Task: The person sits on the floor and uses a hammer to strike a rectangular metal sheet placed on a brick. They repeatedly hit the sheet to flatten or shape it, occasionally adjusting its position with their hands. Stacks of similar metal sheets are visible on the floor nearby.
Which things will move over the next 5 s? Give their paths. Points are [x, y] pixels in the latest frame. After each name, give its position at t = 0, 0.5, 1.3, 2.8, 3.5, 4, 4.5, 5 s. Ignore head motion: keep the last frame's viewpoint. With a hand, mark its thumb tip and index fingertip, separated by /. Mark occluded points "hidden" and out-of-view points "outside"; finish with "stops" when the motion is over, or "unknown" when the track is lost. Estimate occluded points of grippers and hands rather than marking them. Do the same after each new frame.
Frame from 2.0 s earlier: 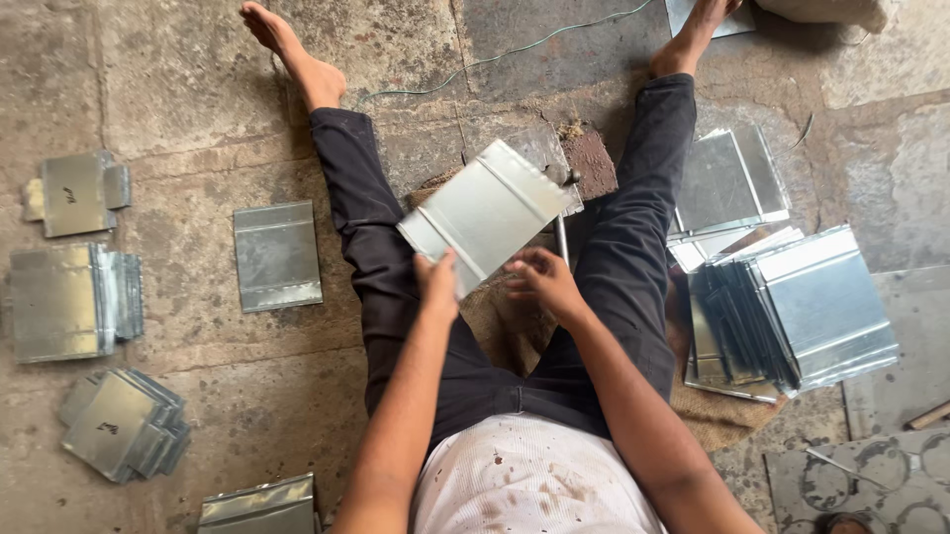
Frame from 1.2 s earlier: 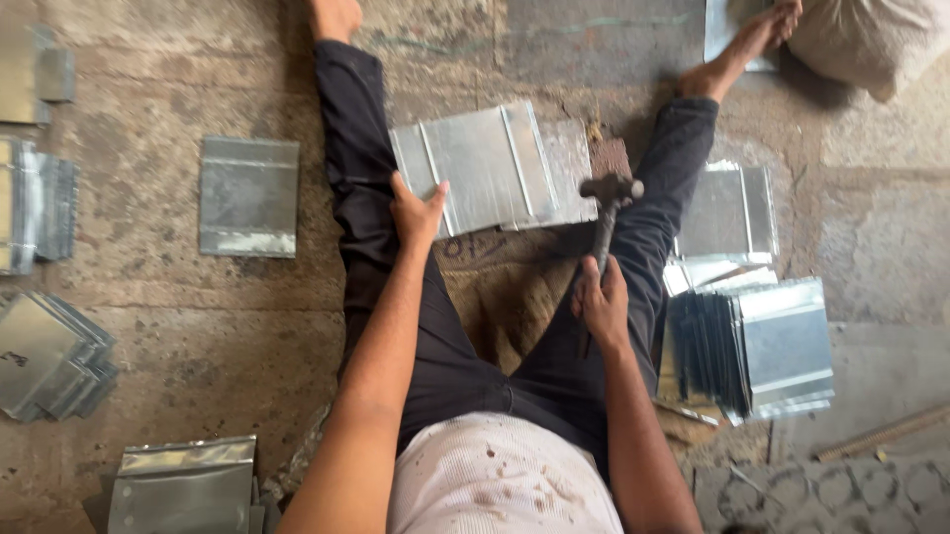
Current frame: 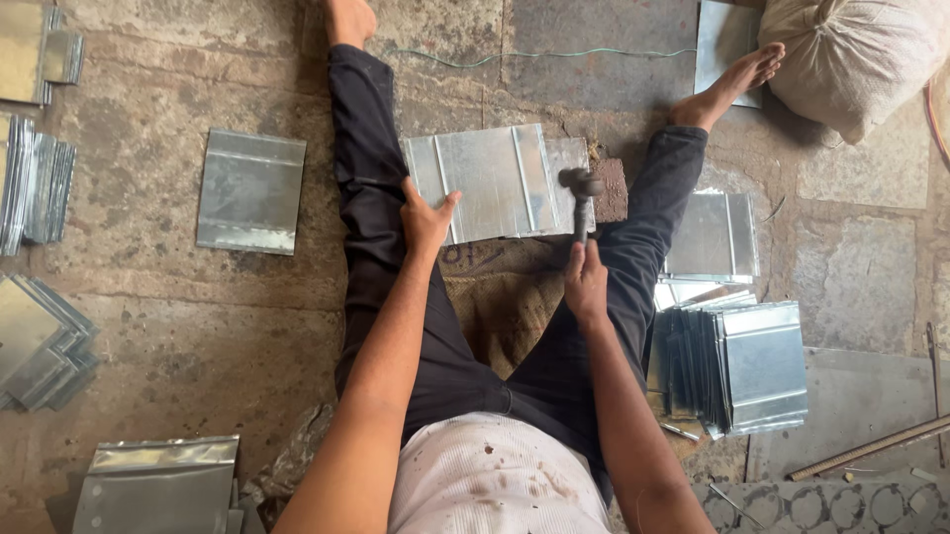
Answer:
ribbed rectangular metal sheet: [481, 184] [484, 188] [491, 202] [506, 154] stops
ball-peen hammer: [580, 223] [583, 190] [584, 179] [557, 245] [577, 239] [852, 441] [658, 228] [569, 233]
left hand: [457, 194]/[408, 179] [459, 197]/[411, 179] [466, 208]/[416, 189] [475, 178]/[430, 145] [463, 175]/[432, 144] [467, 172]/[433, 140] [464, 175]/[431, 142] [462, 175]/[431, 148]
right hand: [577, 244]/[573, 256] [583, 214]/[578, 224] [589, 196]/[588, 214] [560, 285]/[557, 304] [579, 275]/[568, 293] [742, 392]/[706, 330] [637, 282]/[610, 302] [578, 267]/[571, 290]

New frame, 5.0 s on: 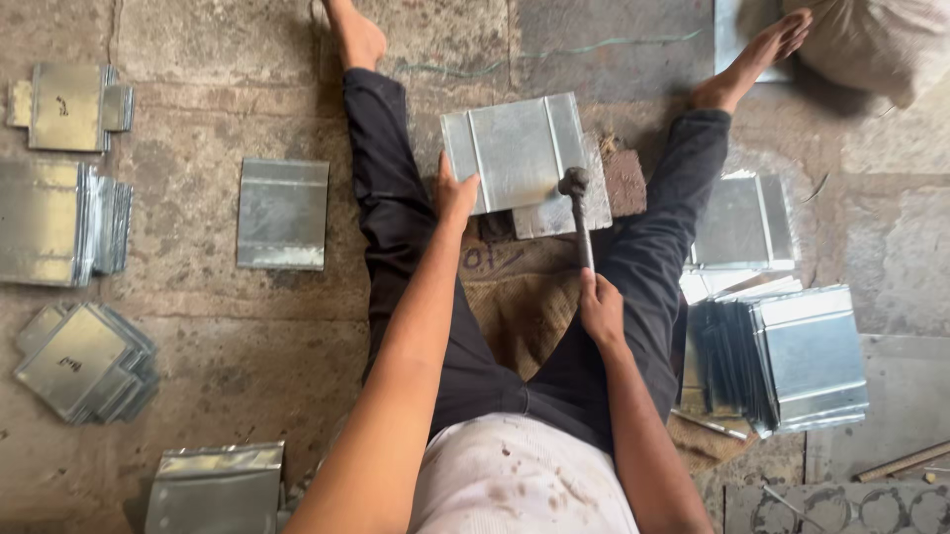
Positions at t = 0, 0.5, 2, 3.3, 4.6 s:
ribbed rectangular metal sheet: [514, 154] [515, 161] [517, 174] [517, 187] [521, 206]
ball-peen hammer: [582, 231] [862, 403] [851, 385] [920, 315] [637, 203]
left hand: [476, 179]/[444, 155] [478, 182]/[440, 154] [493, 193]/[442, 163] [486, 212]/[442, 187] [486, 227]/[447, 199]
right hand: [594, 266]/[587, 289] [754, 369]/[726, 316] [704, 333]/[678, 296] [811, 339]/[756, 298] [631, 279]/[616, 296]

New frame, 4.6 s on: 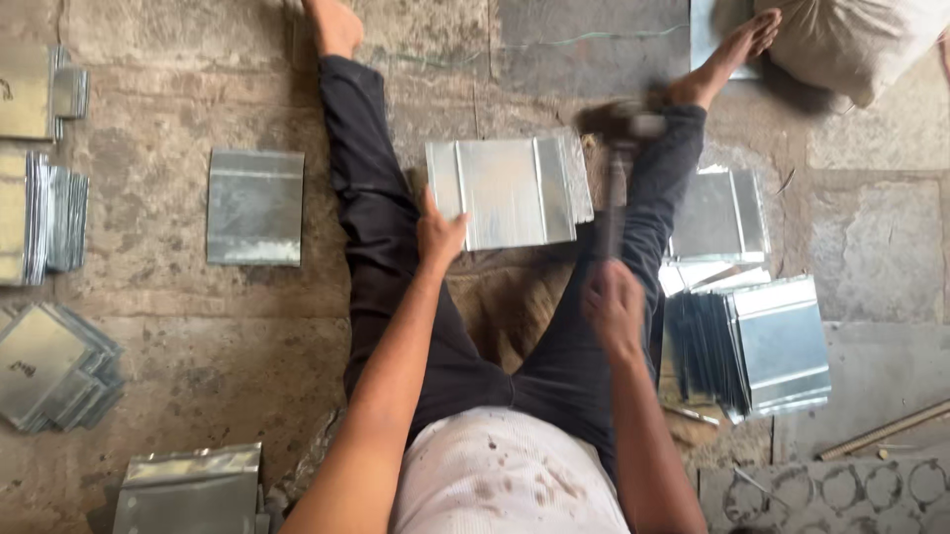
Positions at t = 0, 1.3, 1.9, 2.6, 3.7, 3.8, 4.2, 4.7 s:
ball-peen hammer: [617, 193] [564, 224] [878, 369] [876, 369] [563, 207] [593, 198] [842, 340] [735, 150]
left hand: [466, 216]/[424, 188] [466, 215]/[423, 186] [465, 222]/[422, 191] [465, 225]/[422, 196] [470, 223]/[426, 201] [467, 229]/[431, 213] [468, 218]/[436, 208] [463, 216]/[423, 200]
right hand: [612, 269]/[597, 285] [590, 264]/[578, 283] [811, 344]/[875, 342] [812, 368]/[749, 295] [574, 258]/[561, 278] [597, 264]/[579, 277] [671, 264]/[660, 238] [685, 247]/[645, 244]

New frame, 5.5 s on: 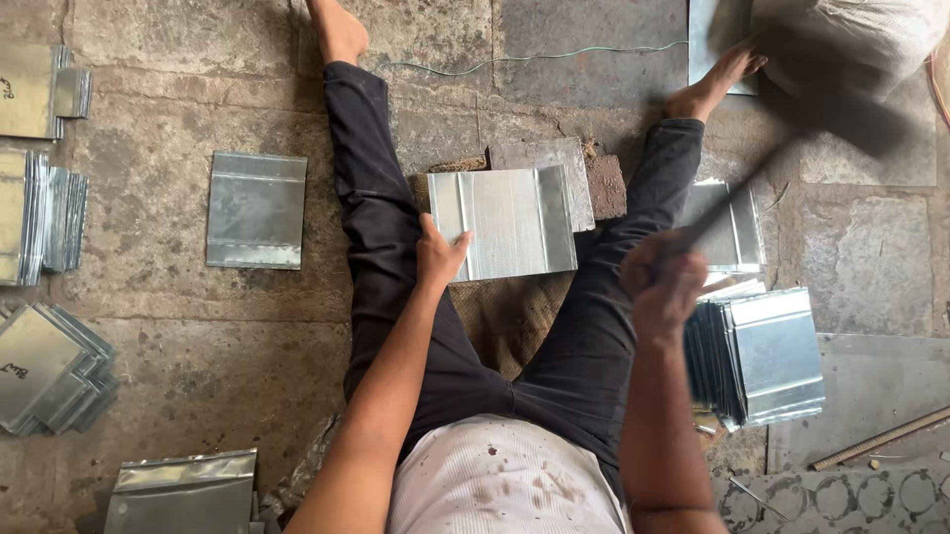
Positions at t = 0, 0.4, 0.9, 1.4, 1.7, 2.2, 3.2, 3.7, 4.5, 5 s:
ribbed rectangular metal sheet: [502, 224] [500, 223] [497, 221] [486, 197] [477, 184] [483, 191] [492, 188] [484, 177] [480, 179] [519, 189]
ball-peen hammer: [757, 171] [551, 207] [572, 198] [638, 203] [580, 226] [569, 223] [659, 225] [595, 222] [604, 233] [601, 236]
left hand: [467, 232]/[435, 220] [467, 232]/[427, 214] [467, 232]/[433, 220] [451, 209]/[417, 202] [441, 197]/[408, 193] [453, 210]/[418, 195] [451, 210]/[420, 186] [443, 199]/[408, 177] [431, 193]/[407, 182] [506, 285]/[499, 289]
right hand: [691, 263]/[645, 252] [560, 250]/[554, 272] [568, 245]/[559, 267] [622, 257]/[598, 274] [585, 267]/[575, 289] [565, 260]/[562, 275] [631, 273]/[606, 281] [606, 271]/[587, 292] [605, 256]/[593, 282] [598, 258]/[587, 282]

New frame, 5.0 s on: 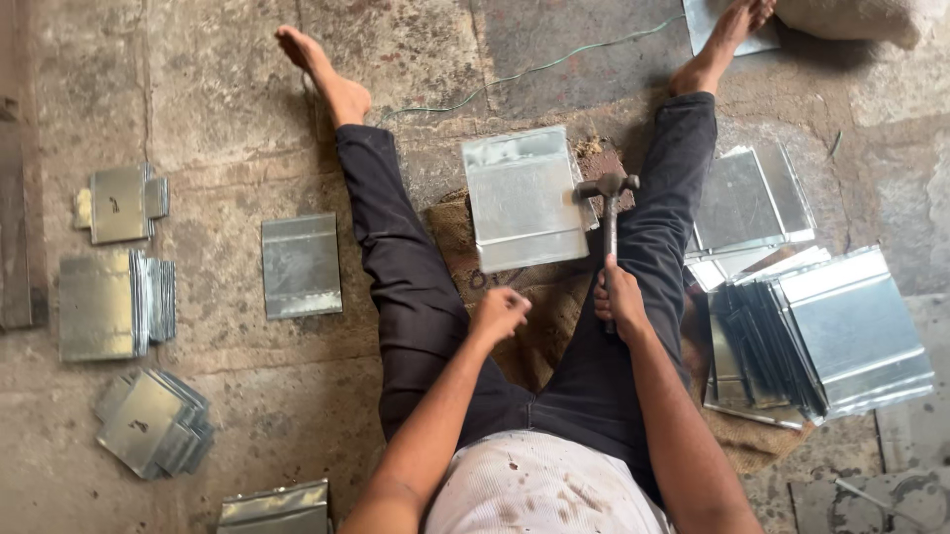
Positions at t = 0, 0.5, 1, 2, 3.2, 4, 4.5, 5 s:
ribbed rectangular metal sheet: [524, 199] [529, 198] [506, 204] [507, 224] [492, 200] [490, 205] stops
ball-peen hammer: [610, 231] [607, 225] [593, 227] [583, 237] [621, 227] [572, 209] [590, 211] [596, 194]
left hand: [525, 294]/[520, 299] [491, 178]/[477, 176] [466, 226]/[454, 223] [470, 247]/[460, 249] [454, 214]/[439, 204] [450, 220]/[436, 209] stops
right hand: [611, 254]/[604, 280] [604, 254]/[602, 277] [591, 258]/[593, 282] [591, 270]/[597, 285] [623, 276]/[614, 297] [594, 238]/[590, 261] [607, 250]/[602, 275] [597, 237]/[590, 259]

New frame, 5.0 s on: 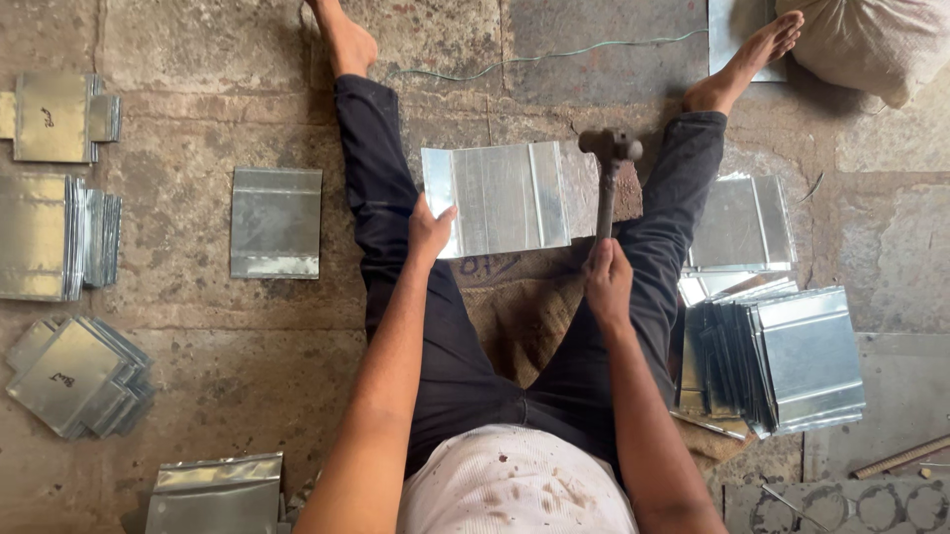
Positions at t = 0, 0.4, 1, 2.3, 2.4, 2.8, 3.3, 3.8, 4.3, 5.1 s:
ribbed rectangular metal sheet: [494, 199] [504, 180] [516, 166] [515, 169] [517, 171] [517, 174] [516, 170] [522, 183] [517, 184] [519, 191]
ball-peen hammer: [606, 199] [610, 228] [719, 232] [570, 239] [575, 233] [823, 405] [928, 303] [611, 228] [665, 225] [596, 237]
left hand: [453, 209]/[438, 194] [465, 193]/[447, 181] [488, 184]/[452, 165] [481, 178]/[450, 161] [481, 179]/[453, 162] [483, 185]/[452, 167] [484, 186]/[449, 168] [481, 185]/[447, 166] [479, 195]/[446, 177] [481, 198]/[453, 178]
right hand: [602, 242]/[589, 261] [609, 261]/[595, 283] [670, 310]/[644, 303] [591, 281]/[587, 302] [597, 280]/[590, 302] [713, 357]/[682, 312] [832, 321]/[772, 286] [615, 277]/[602, 298] [634, 292]/[626, 282] [618, 290]/[614, 297]

